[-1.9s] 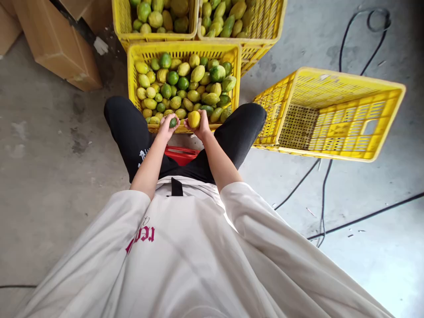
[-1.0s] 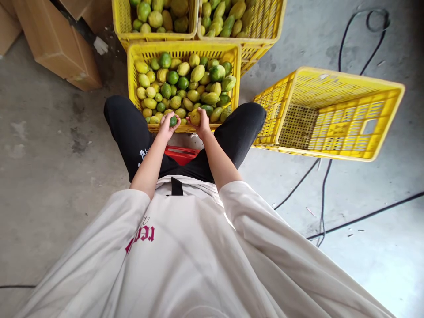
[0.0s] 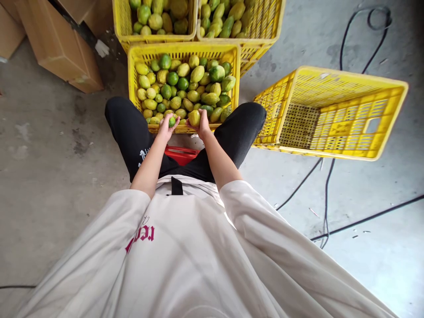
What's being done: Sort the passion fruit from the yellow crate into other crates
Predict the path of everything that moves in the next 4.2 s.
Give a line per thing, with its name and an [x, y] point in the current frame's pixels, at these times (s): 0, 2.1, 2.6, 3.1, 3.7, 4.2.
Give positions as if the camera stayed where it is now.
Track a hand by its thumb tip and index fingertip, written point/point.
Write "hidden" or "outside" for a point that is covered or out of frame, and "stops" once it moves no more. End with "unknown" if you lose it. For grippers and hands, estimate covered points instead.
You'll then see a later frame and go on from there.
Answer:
small round yellow fruit: [194, 118] hidden [197, 116] [200, 115] [202, 114] [195, 117]

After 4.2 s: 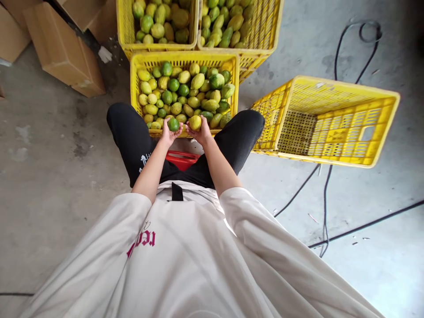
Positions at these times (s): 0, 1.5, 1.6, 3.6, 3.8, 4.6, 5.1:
round dark green fruit: [174, 125] outside outside hidden hidden hidden hidden
left hand: [168, 116]/[177, 119] outside outside [179, 115]/[180, 119] [182, 117]/[180, 115] unknown

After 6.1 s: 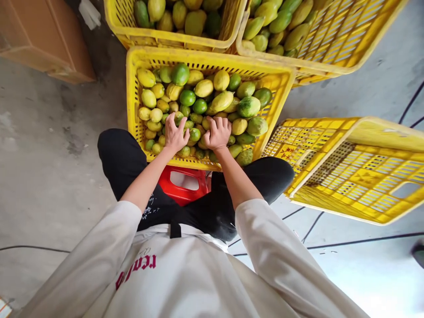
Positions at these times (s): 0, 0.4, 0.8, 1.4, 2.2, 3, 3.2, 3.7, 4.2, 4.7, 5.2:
elongated yellow fruit with greenish tip: hidden hidden hidden hidden hidden [175, 187] [178, 183] [179, 175] [180, 179] [185, 183] [173, 186]
elongated ridged green-yellow fruit: hidden hidden hidden hidden [202, 155] [222, 181] [227, 186] [215, 186] [225, 184] [235, 198] [222, 192]
left hand: [191, 129]/[187, 118] [188, 130]/[186, 119] [183, 145]/[187, 125] [184, 158]/[187, 142] unknown
right hand: [204, 133]/[206, 117] [206, 123]/[207, 121] [207, 114]/[208, 121] [195, 123]/[195, 122] [204, 145]/[200, 151] [229, 179]/[221, 171] [233, 187]/[241, 172] [231, 185]/[225, 171] [227, 180]/[233, 165] [245, 197]/[242, 183] [240, 194]/[236, 187]

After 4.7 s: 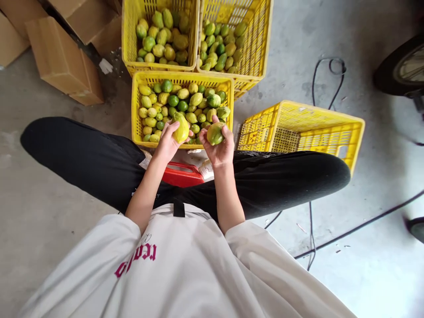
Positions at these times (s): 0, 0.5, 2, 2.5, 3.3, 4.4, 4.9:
elongated yellow fruit with greenish tip: [180, 128] [172, 131] [175, 130] [169, 126] [151, 116] [155, 127] [165, 134]
elongated ridged green-yellow fruit: [216, 133] [207, 130] [221, 132] [213, 128] [211, 126] [213, 131] [211, 133]
left hand: [177, 121]/[181, 120] [164, 123]/[174, 120] [172, 121]/[175, 122] [161, 118]/[173, 112] [136, 111]/[150, 103] [148, 112]/[159, 112] [163, 116]/[170, 127]

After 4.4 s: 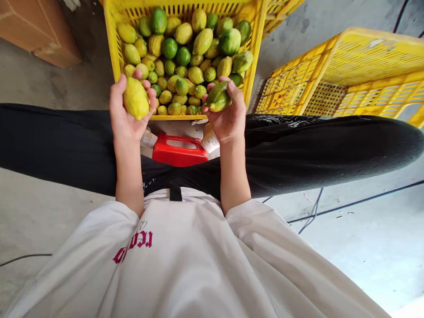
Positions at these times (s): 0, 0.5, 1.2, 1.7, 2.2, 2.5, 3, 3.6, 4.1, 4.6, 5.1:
elongated yellow fruit with greenish tip: [135, 97] [151, 106] [152, 105] [162, 98] [155, 93] [157, 95] [158, 92] [157, 94] [155, 100] [157, 100] [161, 92]
elongated ridged green-yellow fruit: [219, 95] [215, 100] [221, 98] [219, 97] [220, 90] [232, 94] [222, 86] [231, 92] [223, 89] [227, 91] [222, 93]
left hand: [121, 73]/[136, 71] [145, 79]/[156, 95] [141, 74]/[156, 91] [154, 86]/[167, 82] [144, 79]/[154, 75] [147, 80]/[150, 76] [144, 83]/[153, 75] [138, 83]/[150, 64] [142, 78]/[157, 77] [144, 76]/[157, 77] [150, 83]/[159, 67]
right hand: [226, 84]/[221, 80] [217, 90]/[217, 81] [220, 91]/[222, 79] [221, 87]/[213, 78] [238, 92]/[227, 65] [251, 75]/[231, 73] [242, 88]/[243, 55] [252, 103]/[250, 72] [244, 90]/[238, 68] [241, 81]/[241, 70] [238, 85]/[232, 65]

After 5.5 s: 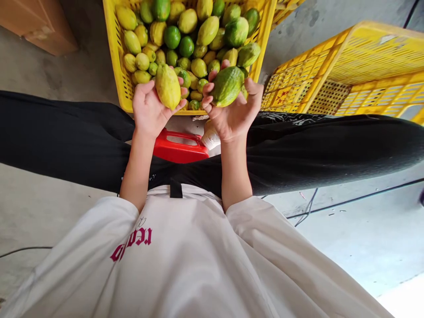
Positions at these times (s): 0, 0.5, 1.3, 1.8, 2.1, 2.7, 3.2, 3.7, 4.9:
elongated yellow fruit with greenish tip: [168, 87] [166, 96] [168, 95] [172, 98] [175, 89] [171, 96] [173, 101] [178, 94] [163, 99]
elongated ridged green-yellow fruit: [227, 86] [228, 92] [237, 93] [231, 109] [225, 89] [231, 91] [236, 88] [229, 78] hidden
left hand: [150, 76]/[162, 60] [165, 78]/[168, 78] [155, 79]/[167, 74] [160, 83]/[174, 70] [161, 85]/[176, 68] [159, 78]/[178, 80] [183, 91]/[178, 88] [177, 90]/[181, 79] [159, 90]/[161, 87]
right hand: [251, 82]/[240, 62] [250, 81]/[232, 70] [255, 96]/[250, 69] [261, 73]/[238, 97] [240, 80]/[244, 64] [246, 76]/[242, 57] [259, 79]/[244, 69] [238, 75]/[246, 60] outside

